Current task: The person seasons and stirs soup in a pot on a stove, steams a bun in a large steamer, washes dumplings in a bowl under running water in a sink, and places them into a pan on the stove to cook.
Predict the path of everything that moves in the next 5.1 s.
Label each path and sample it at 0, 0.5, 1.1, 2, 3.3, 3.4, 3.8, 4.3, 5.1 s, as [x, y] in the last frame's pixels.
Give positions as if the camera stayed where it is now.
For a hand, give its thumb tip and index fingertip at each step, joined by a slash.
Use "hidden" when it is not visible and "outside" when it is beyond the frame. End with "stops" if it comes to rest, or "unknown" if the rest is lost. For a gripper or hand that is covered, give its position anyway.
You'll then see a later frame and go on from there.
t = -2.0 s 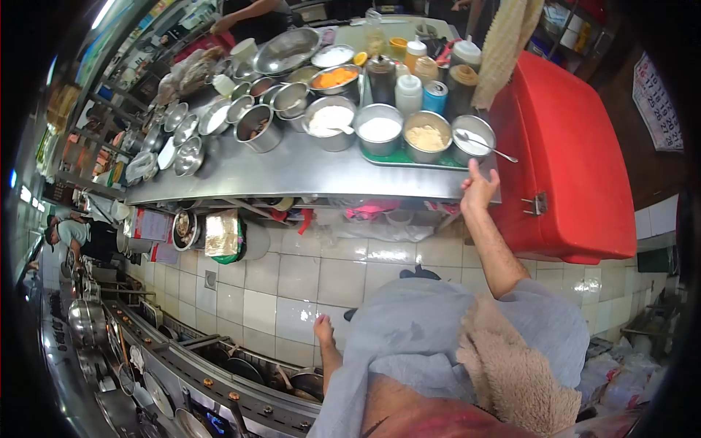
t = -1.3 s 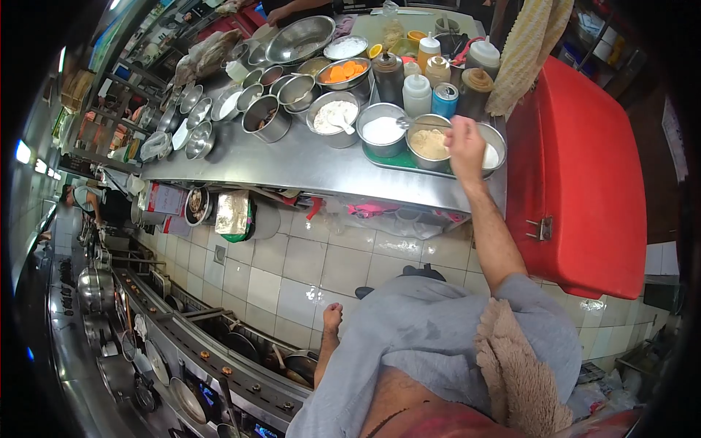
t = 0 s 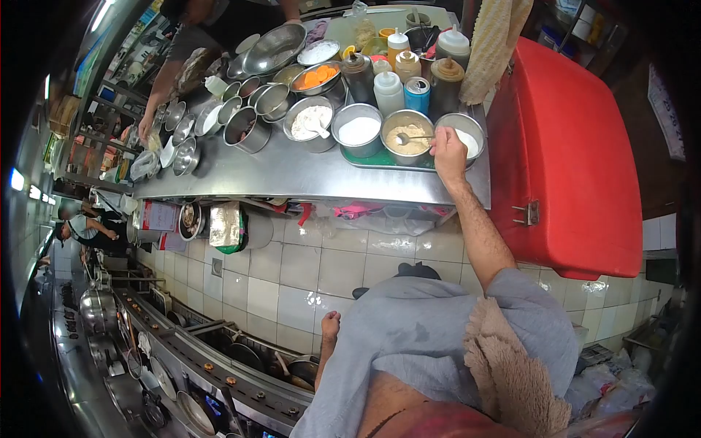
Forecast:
metal spoon: [417, 138] [414, 137] [252, 210] outside [419, 147] [395, 151] [307, 169] hidden hidden
shallow steel bowl: [208, 119] [208, 119] [208, 119] [208, 119] [208, 119] [208, 119] [208, 119] [189, 128] hidden
bunch of white dumplings: [209, 120] [209, 120] [209, 120] [209, 120] [209, 120] [209, 120] [209, 120] [190, 129] hidden
left hand: [340, 313]/[337, 311] [344, 319]/[342, 318] [328, 332]/[328, 332] [324, 380]/[324, 378] [306, 301]/[304, 299] [306, 321]/[307, 322] [284, 315]/[286, 316] [244, 317]/[245, 318] [244, 300]/[247, 302]
right hand: [439, 128]/[435, 132] [455, 127]/[447, 131] [301, 154]/[301, 163] [190, 421]/[194, 421] [451, 128]/[465, 125] [406, 109]/[424, 105] [201, 193]/[203, 186] [189, 125]/[189, 118] [188, 108]/[188, 106]

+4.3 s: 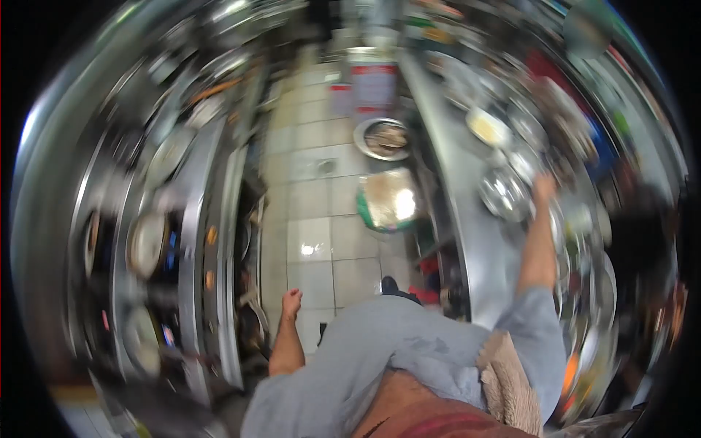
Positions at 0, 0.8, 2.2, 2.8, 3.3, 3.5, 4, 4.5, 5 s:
shallow steel bowl: [526, 168] hidden outside outside outside outside [167, 426] stops
bunch of white dumplings: [525, 169] hidden outside outside outside outside [168, 424] stops
left hand: [301, 293]/[298, 289] [327, 304]/[323, 302] outside outside outside outside outside/[167, 437] stops
right hand: [535, 176]/[541, 173] [542, 149]/[543, 147] outside outside [141, 430]/[139, 422] [131, 420]/[134, 418] [138, 422]/[131, 414] [169, 432]/[163, 431] [175, 433]/[173, 434]

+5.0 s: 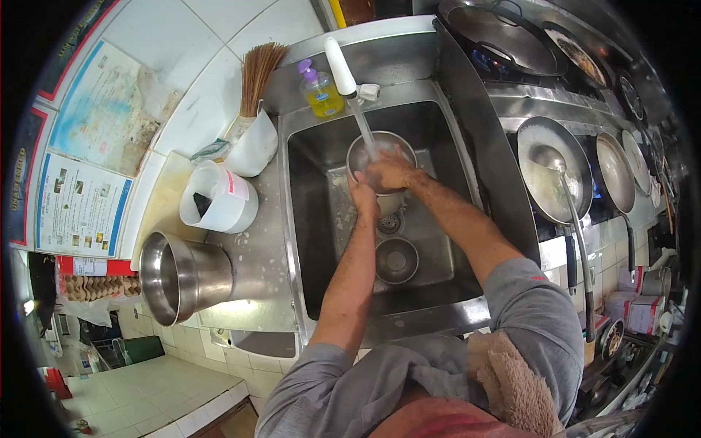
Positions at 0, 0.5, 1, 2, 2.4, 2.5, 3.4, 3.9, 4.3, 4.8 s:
shallow steel bowl: [381, 162] [379, 156] [389, 151] [487, 265] [651, 227] [656, 230] [649, 174] [655, 143] [410, 276] [377, 214]
bunch of white dumplings: [380, 171] hidden hidden [423, 180] [618, 175] [625, 183] [610, 176] stops
left hand: [356, 172]/[355, 164] [355, 167]/[356, 165] [365, 156]/[358, 146] [478, 290]/[438, 234] [642, 230]/[635, 212] [649, 228]/[643, 212] [642, 176]/[654, 174] [654, 164]/[649, 137] [421, 305]/[398, 299] [381, 254]/[370, 254]
right hand: [382, 186]/[372, 177] [377, 179]/[376, 164] [367, 166]/[372, 140] [507, 210]/[470, 186] [634, 231]/[634, 212] [643, 244]/[643, 225] [649, 273]/[653, 263] [625, 304]/[629, 294] [623, 264]/[625, 252] [627, 261]/[630, 251]

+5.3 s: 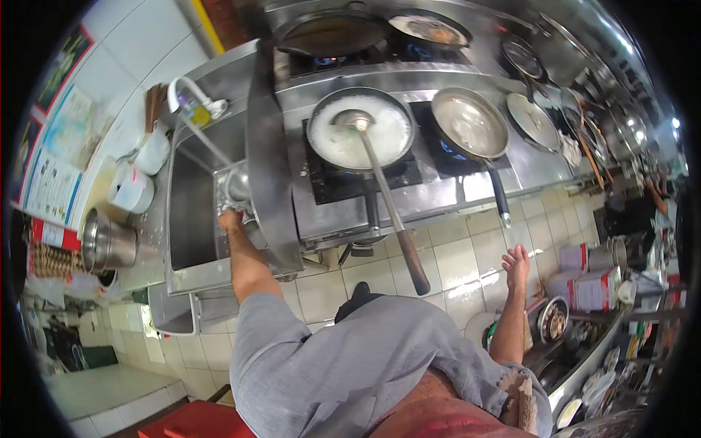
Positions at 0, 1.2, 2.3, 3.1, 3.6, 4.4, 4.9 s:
fine mesh skimmer with metal handle: [526, 57] [526, 57] [526, 57] [526, 57] [526, 57] [495, 17] [464, 17]
left hand: [228, 206]/[229, 206] [504, 212]/[496, 210] [465, 268]/[460, 278] [468, 243]/[461, 247] [469, 265]/[461, 271] [453, 282]/[450, 290] [448, 276]/[444, 280]
right hand: [519, 246]/[518, 244] [538, 180]/[534, 174] [529, 99]/[533, 98] [544, 100]/[544, 100] [562, 108]/[551, 109] [537, 72]/[532, 64] [503, 52]/[499, 49]

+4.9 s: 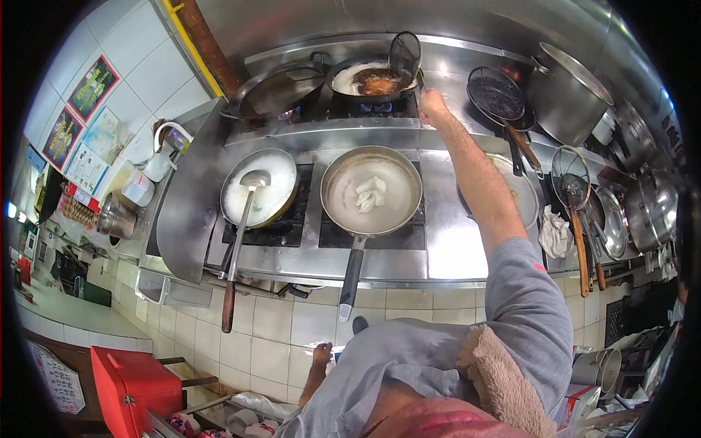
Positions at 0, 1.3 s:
fine mesh skimmer with metal handle: [405, 58] [364, 55]
right hand: [421, 96]/[419, 93] [406, 105]/[400, 97]

